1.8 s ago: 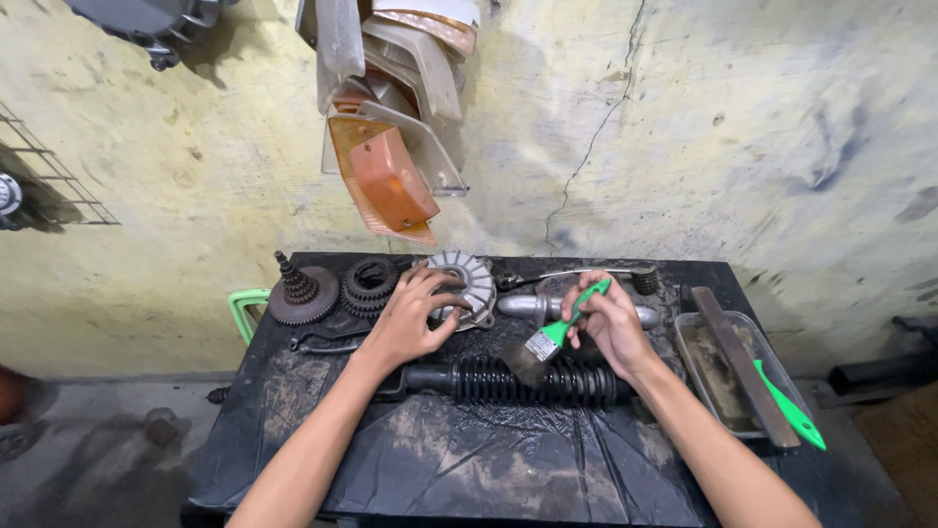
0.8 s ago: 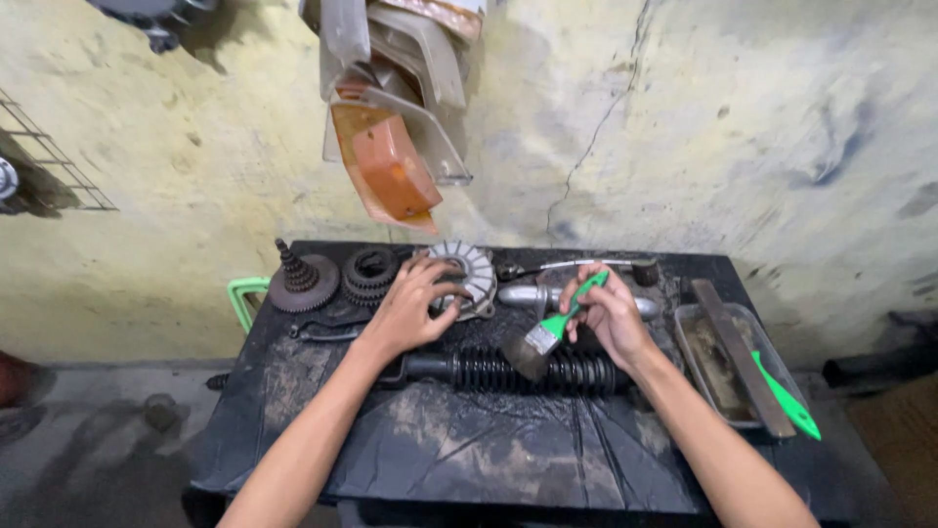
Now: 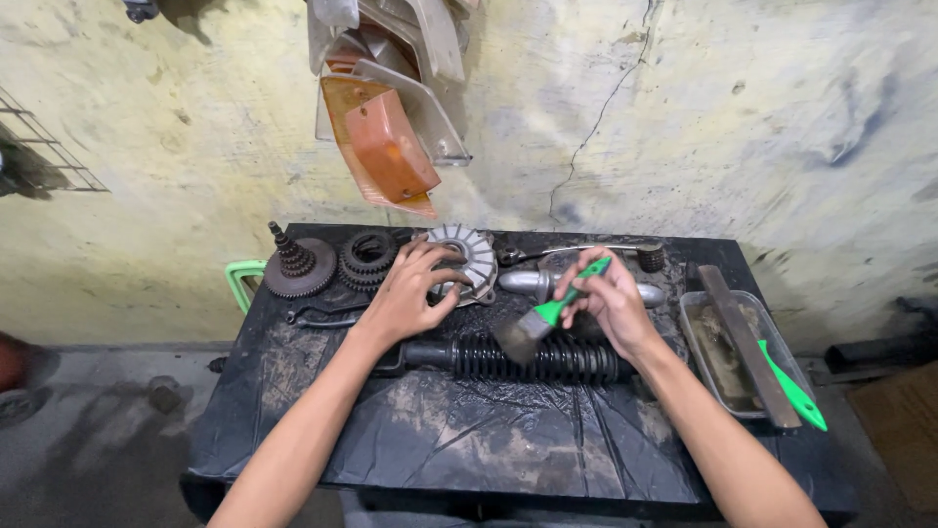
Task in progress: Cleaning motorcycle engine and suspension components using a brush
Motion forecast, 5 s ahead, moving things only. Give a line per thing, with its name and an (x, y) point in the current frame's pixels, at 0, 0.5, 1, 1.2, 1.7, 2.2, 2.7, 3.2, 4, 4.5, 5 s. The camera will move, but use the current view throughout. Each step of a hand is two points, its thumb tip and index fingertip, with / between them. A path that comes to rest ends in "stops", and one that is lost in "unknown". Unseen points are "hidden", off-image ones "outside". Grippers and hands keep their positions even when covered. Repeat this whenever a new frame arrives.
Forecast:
green-handled paintbrush: (550, 311) (557, 305) (631, 371) (581, 363) (580, 316) (578, 289) (567, 291) (568, 288) (573, 291) (577, 295) (579, 296)
left hand: (458, 288)/(461, 284) (458, 286)/(460, 284) (457, 286)/(462, 284) (458, 287)/(464, 285) (458, 287)/(458, 285) (457, 287)/(459, 285) (457, 285)/(458, 286) (457, 286)/(458, 286) (459, 287)/(463, 284) (438, 314)/(435, 315) (454, 311)/(442, 322)
right hand: (576, 278)/(581, 263) (579, 293)/(583, 248) (656, 360)/(673, 348) (604, 363)/(618, 348) (575, 287)/(586, 277) (569, 269)/(548, 253) (554, 273)/(546, 259) (558, 270)/(550, 262) (563, 269)/(555, 261) (569, 273)/(562, 267) (571, 274)/(567, 269)

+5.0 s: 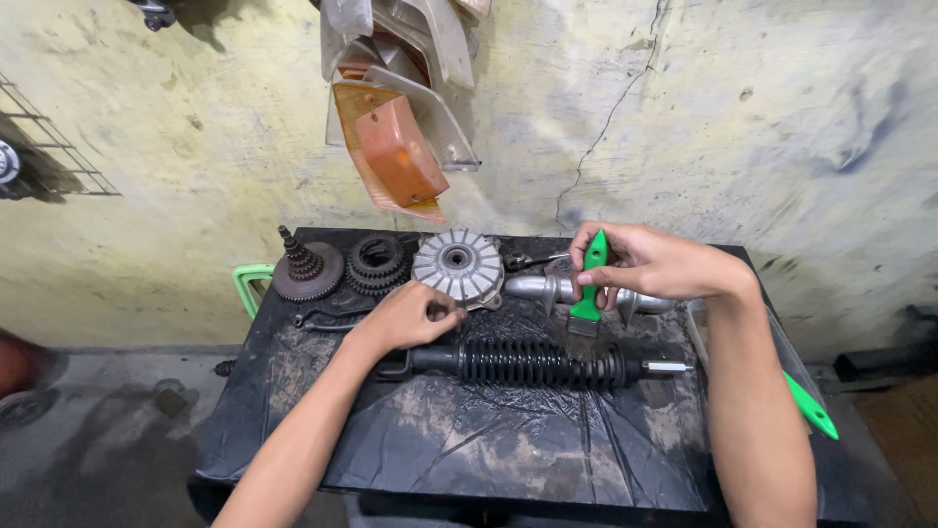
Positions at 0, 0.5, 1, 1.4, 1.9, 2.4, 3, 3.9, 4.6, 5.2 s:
left hand: (461, 315)/(450, 326) (459, 306)/(472, 293) (462, 306)/(471, 296) (460, 302)/(454, 302) (461, 298)/(447, 309) (462, 301)/(452, 310) (462, 302)/(458, 302) (460, 305)/(462, 298) (458, 307)/(464, 289) (460, 305)/(468, 290)
right hand: (581, 278)/(576, 274) (586, 277)/(576, 270) (585, 281)/(569, 271) (589, 280)/(577, 274) (591, 287)/(570, 274) (589, 284)/(564, 267) (600, 288)/(569, 259) (585, 285)/(566, 272) stops

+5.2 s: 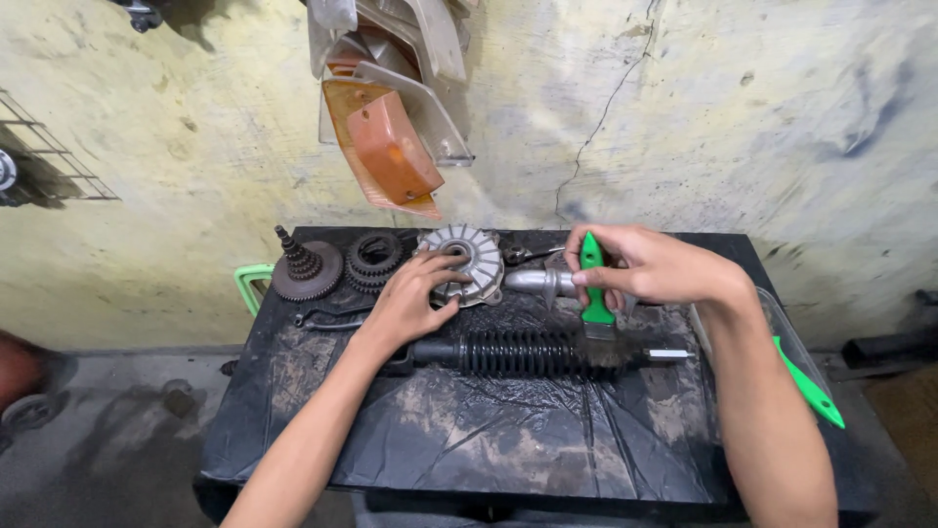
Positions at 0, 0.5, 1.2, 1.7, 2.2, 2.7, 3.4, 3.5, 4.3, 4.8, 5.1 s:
green-handled paintbrush: (596, 304) (577, 296) (588, 301) (575, 297) (571, 292) (573, 292) (562, 305) (538, 302) (565, 309) (553, 300) (555, 301)
left hand: (459, 301)/(467, 285) (458, 302)/(465, 291) (457, 303)/(463, 295) (457, 302)/(462, 294) (459, 301)/(464, 294) (443, 319)/(444, 312) (455, 353)/(449, 344) (457, 359)/(449, 347) (452, 381)/(438, 349) (453, 372)/(431, 346) (453, 371)/(430, 346)
right hand: (578, 279)/(563, 274) (561, 269)/(556, 268) (567, 275)/(560, 275) (560, 274)/(558, 275) (561, 277)/(556, 278) (565, 270)/(561, 278) (555, 282)/(541, 289) (536, 283)/(525, 287) (556, 289)/(538, 294) (551, 280)/(547, 291) (546, 278)/(541, 287)

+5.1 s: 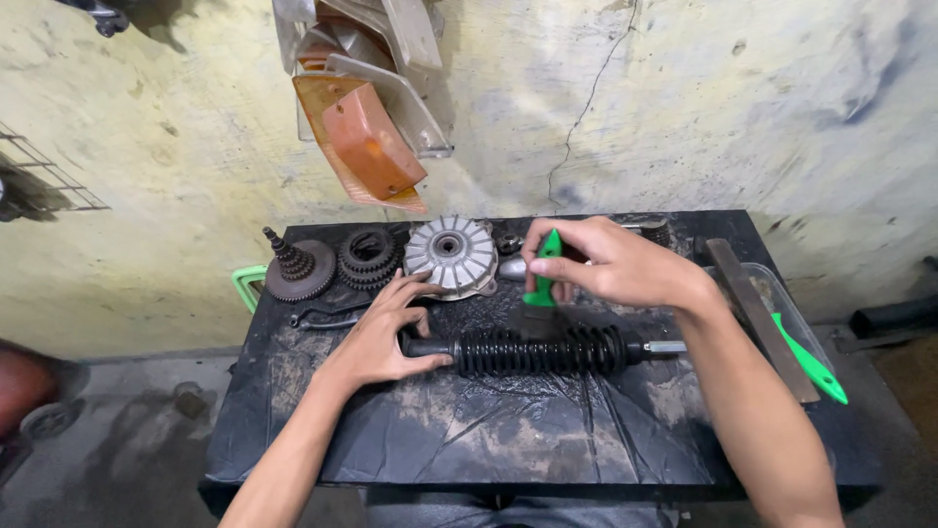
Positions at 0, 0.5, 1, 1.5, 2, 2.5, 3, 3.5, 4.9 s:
green-handled paintbrush: (542, 289) (530, 293) (536, 302) (526, 313) (521, 305) (526, 300) (584, 318) (568, 325) (520, 305)
right hand: (532, 266)/(528, 276) (524, 268)/(519, 274) (531, 281)/(523, 289) (522, 293)/(514, 304) (522, 288)/(509, 295) (524, 280)/(512, 287) (555, 293)/(563, 309) (536, 301)/(543, 312) (517, 269)/(511, 259)

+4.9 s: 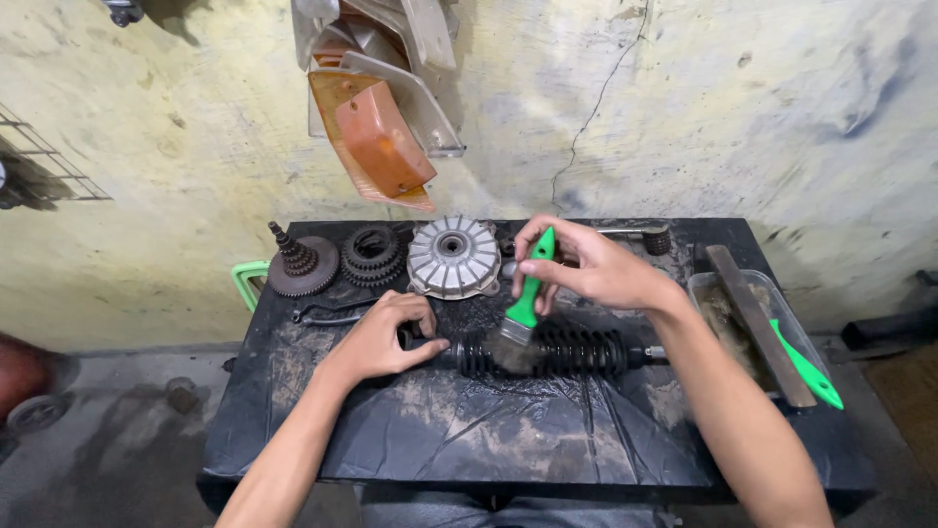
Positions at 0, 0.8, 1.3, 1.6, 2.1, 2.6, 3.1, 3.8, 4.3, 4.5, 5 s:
green-handled paintbrush: (525, 305) (534, 298) (548, 317) (530, 319) (530, 318) (527, 329) (522, 340) (528, 316) (527, 314) (525, 325) (534, 334)
left hand: (446, 348)/(426, 341) (438, 317)/(421, 325) (463, 302)/(450, 305) (449, 301)/(441, 311) (447, 304)/(432, 315) stops
right hand: (522, 269)/(516, 259) (549, 280)/(554, 271) (568, 318)/(556, 304) (542, 325)/(538, 318) (544, 322)/(541, 315) (539, 334)/(534, 325) (531, 339)/(531, 335) (540, 319)/(540, 316) (541, 319)/(542, 317) (535, 326)/(537, 325) (544, 334)/(547, 334)

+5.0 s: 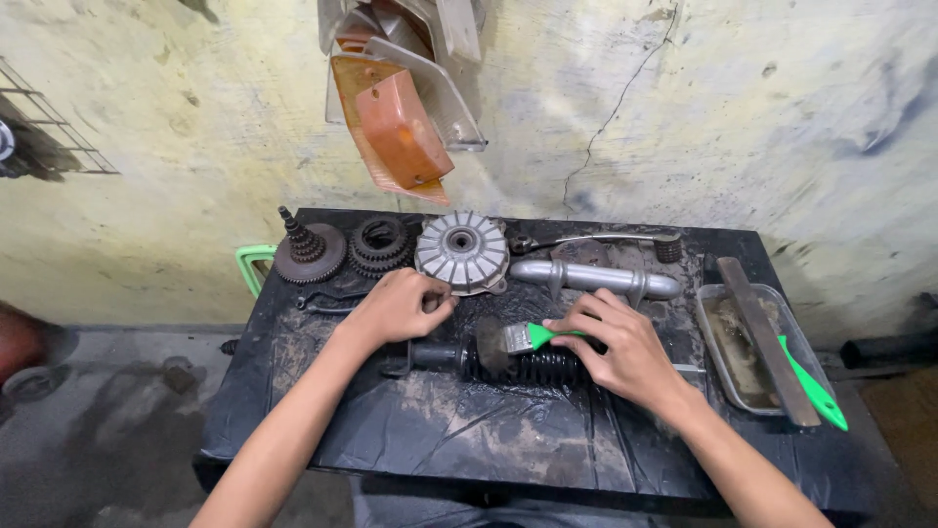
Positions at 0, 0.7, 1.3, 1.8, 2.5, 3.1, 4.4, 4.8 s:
green-handled paintbrush: (541, 334) (550, 333) (546, 321) (547, 331) (548, 324) (555, 340) (571, 323) (587, 317)
right hand: (552, 335)/(554, 336) (562, 337)/(563, 337) (563, 326)/(569, 329) (560, 335)/(559, 332) (562, 329)/(562, 327) (565, 339)/(565, 338) (588, 328)/(589, 312) (617, 305)/(606, 306)

